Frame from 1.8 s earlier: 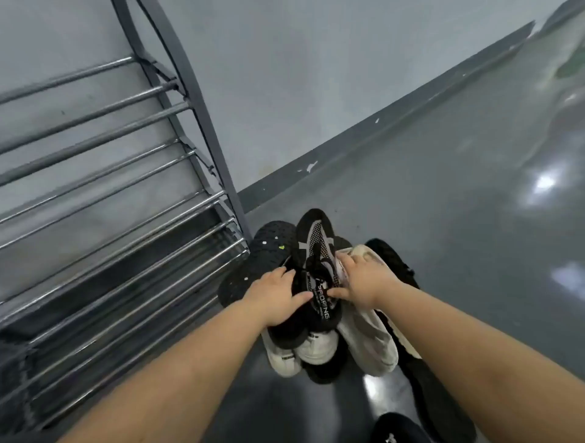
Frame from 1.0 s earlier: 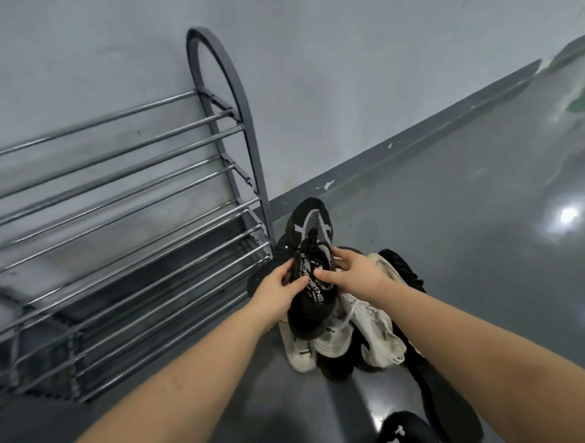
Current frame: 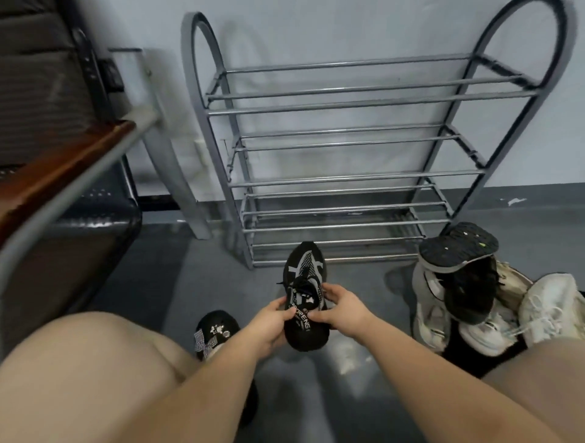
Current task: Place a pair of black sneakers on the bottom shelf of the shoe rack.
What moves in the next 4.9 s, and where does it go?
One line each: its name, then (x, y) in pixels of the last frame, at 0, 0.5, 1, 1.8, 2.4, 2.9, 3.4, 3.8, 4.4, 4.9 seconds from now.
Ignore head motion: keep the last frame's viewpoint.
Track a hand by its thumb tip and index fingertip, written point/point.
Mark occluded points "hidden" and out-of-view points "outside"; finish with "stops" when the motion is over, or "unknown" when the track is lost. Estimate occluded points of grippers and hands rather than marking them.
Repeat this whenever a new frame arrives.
black sneaker with grey mesh pattern: (305, 295) (288, 320) (284, 314) (280, 310) stops
black sneaker with green stripes: (458, 249) (458, 249) (458, 249) (458, 249) (458, 249) (457, 247) (458, 243) (468, 231) (441, 205) (389, 244)
black sneaker with orange marks: (472, 290) (472, 290) (472, 290) (472, 290) (472, 290) (472, 290) (472, 290) (472, 290) (480, 305) (411, 349)
left hand: (295, 311)/(294, 299) (277, 324)/(279, 318) (276, 325)/(273, 304) (385, 329)/(388, 292) (420, 276)/(419, 248) (430, 268)/(429, 241) (442, 254)/(437, 231) (458, 238)/(453, 216) (452, 198)/(447, 172) (396, 236)/(403, 188)
right hand: (308, 318)/(322, 285) (294, 330)/(299, 303) (295, 328)/(300, 296) (425, 324)/(427, 284) (445, 280)/(455, 248) (442, 268)/(457, 246) (451, 252)/(458, 238) (472, 241)/(476, 225) (473, 203)/(467, 188) (424, 230)/(413, 232)

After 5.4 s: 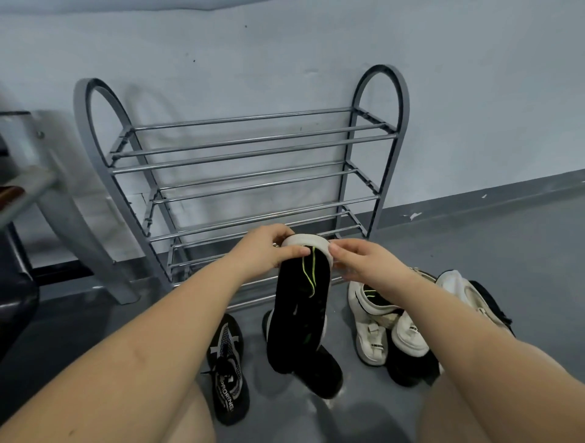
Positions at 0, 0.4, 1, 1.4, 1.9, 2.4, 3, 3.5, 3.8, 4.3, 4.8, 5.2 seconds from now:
black sneaker with green stripes: (300, 303) (330, 298) (324, 290) (323, 312) (319, 288) (287, 295) (263, 351) (254, 345) (260, 338) stops
black sneaker with orange marks: (313, 365) (313, 365) (313, 365) (313, 365) (313, 365) (313, 365) (313, 365) (313, 365) (278, 302) (299, 317) (315, 330) (305, 340)
left hand: (310, 251)/(301, 246) (305, 235)/(303, 235) (285, 235)/(288, 244) (305, 279)/(297, 289) (303, 261)/(308, 281) (266, 286)/(280, 300) (248, 354)/(254, 370) (243, 354)/(243, 366) (279, 344)/(284, 346) (314, 360)/(311, 366) (312, 355)/(303, 349) (306, 354)/(291, 342)
right hand: (325, 244)/(318, 247) (325, 248)/(319, 252) (341, 264)/(350, 274) (338, 272)/(363, 279) (321, 257)/(365, 249) (273, 311)/(272, 301) (262, 360)/(267, 352) (267, 357)/(270, 348) (304, 339)/(311, 333) (319, 348)/(329, 353) (336, 350)/(333, 356) (324, 342)/(333, 341)

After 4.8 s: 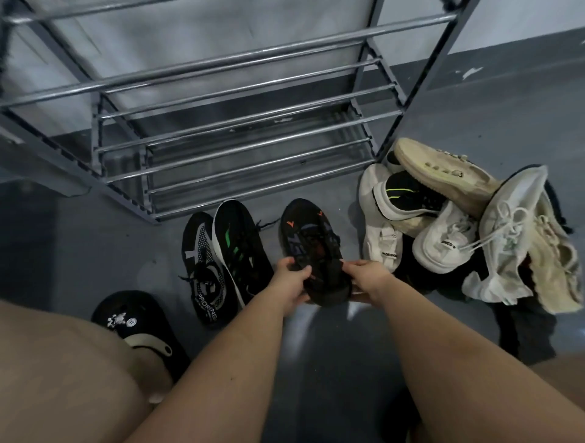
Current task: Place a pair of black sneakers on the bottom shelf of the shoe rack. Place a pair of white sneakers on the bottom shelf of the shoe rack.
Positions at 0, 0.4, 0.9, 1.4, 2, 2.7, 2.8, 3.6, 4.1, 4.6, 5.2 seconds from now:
black sneaker with orange marks: (314, 251) (301, 253) (301, 240) stops
off-white knit lace-up sneaker: (505, 237) (505, 237) (505, 237) (505, 237) (515, 239) (497, 265) (486, 270) (275, 356) (262, 353) (290, 355) (301, 376)
left hand: (309, 268)/(298, 258) (302, 269)/(283, 250) (346, 288)/(348, 245) (485, 263)/(484, 211) (522, 201)/(490, 174) (513, 231)/(508, 237) (506, 228)/(501, 237) (247, 302)/(255, 322) (218, 293)/(232, 307) (259, 322)/(271, 322) (276, 359)/(282, 357)
right hand: (339, 266)/(335, 269) (326, 259)/(337, 253) (373, 282)/(385, 245) (584, 269)/outside (563, 190)/(564, 145) (554, 204)/(541, 199) (550, 206)/(538, 198) (296, 355)/(296, 353) (268, 362)/(278, 348) (312, 360)/(309, 353) (319, 375)/(320, 369)

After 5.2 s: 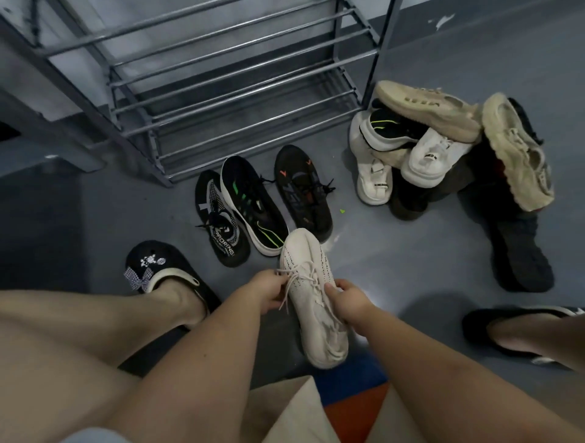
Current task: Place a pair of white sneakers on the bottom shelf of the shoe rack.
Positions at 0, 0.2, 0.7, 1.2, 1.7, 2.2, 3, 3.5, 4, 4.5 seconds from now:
off-white knit lace-up sneaker: (313, 298) (306, 289) (294, 280) (305, 273) stops
beige sneaker with grey panels: (517, 152) (517, 152) (517, 152) (517, 152) (517, 152) (516, 144) (510, 149) (379, 178) (336, 195) (340, 181)
left hand: (288, 276)/(294, 276) (288, 264)/(292, 262) (291, 256)/(284, 242) (337, 222)/(327, 199) (438, 164)/(429, 136) (496, 181)/(491, 162) (500, 167)/(494, 171) (377, 208)/(369, 208) (337, 212)/(341, 219) (343, 207)/(343, 196)
right hand: (326, 281)/(327, 283) (317, 282)/(321, 285) (302, 295)/(305, 299) (340, 257)/(352, 230) (506, 155)/(522, 122) (516, 190)/(544, 166) (522, 155)/(501, 173) (392, 196)/(388, 199) (349, 196)/(343, 200) (353, 190)/(356, 192)

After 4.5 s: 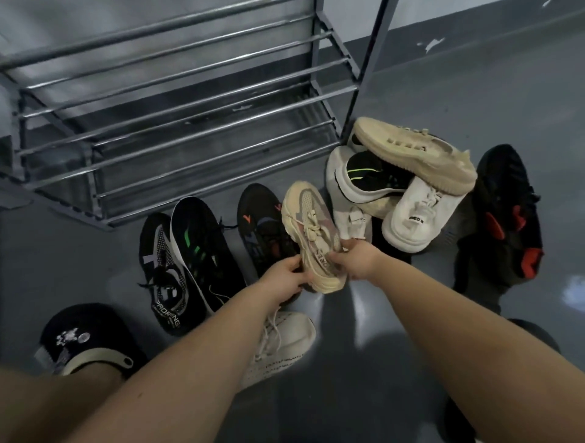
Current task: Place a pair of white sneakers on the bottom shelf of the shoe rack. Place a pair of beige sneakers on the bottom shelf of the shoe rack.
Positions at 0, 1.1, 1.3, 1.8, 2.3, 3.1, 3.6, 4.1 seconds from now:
beige sneaker with grey panels: (313, 237) (320, 251) stops
beige sneaker with round logo: (415, 154) (415, 154) (415, 154) (410, 149) (406, 150) (344, 171) (326, 213) (334, 172)
left hand: (314, 274)/(316, 256) (325, 280)/(334, 226) (349, 243)/(360, 192) (390, 185)/(390, 149) (406, 166)/(405, 149) (362, 155)/(348, 143) (249, 232)/(245, 184) (224, 109)/(229, 71)
right hand: (326, 252)/(332, 249) (392, 253)/(402, 212) (416, 226)/(431, 182) (444, 177)/(461, 157) (440, 174)/(442, 167) (396, 170)/(409, 175) (397, 199)/(414, 204) (394, 132)/(427, 166)

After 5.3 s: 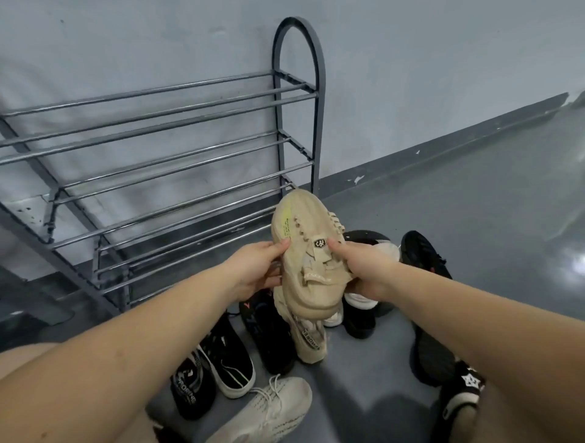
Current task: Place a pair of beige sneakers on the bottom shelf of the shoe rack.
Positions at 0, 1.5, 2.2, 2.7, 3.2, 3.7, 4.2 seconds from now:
beige sneaker with round logo: (309, 253) (356, 394) stops
white sneaker with black label: (369, 290) (369, 290) (374, 273) (364, 278) (285, 337) (248, 374) (282, 404)
left hand: (292, 239)/(300, 246) (328, 350)/(326, 325) (360, 296)/(351, 270) (349, 302)/(344, 272) (269, 354)/(254, 352) (239, 389)/(244, 392) (253, 416)/(262, 416)
right hand: (323, 240)/(314, 249) (366, 331)/(387, 319) (368, 290)/(384, 274) (353, 293)/(379, 286) (270, 370)/(291, 340) (253, 413)/(266, 370) (319, 332)/(335, 334)

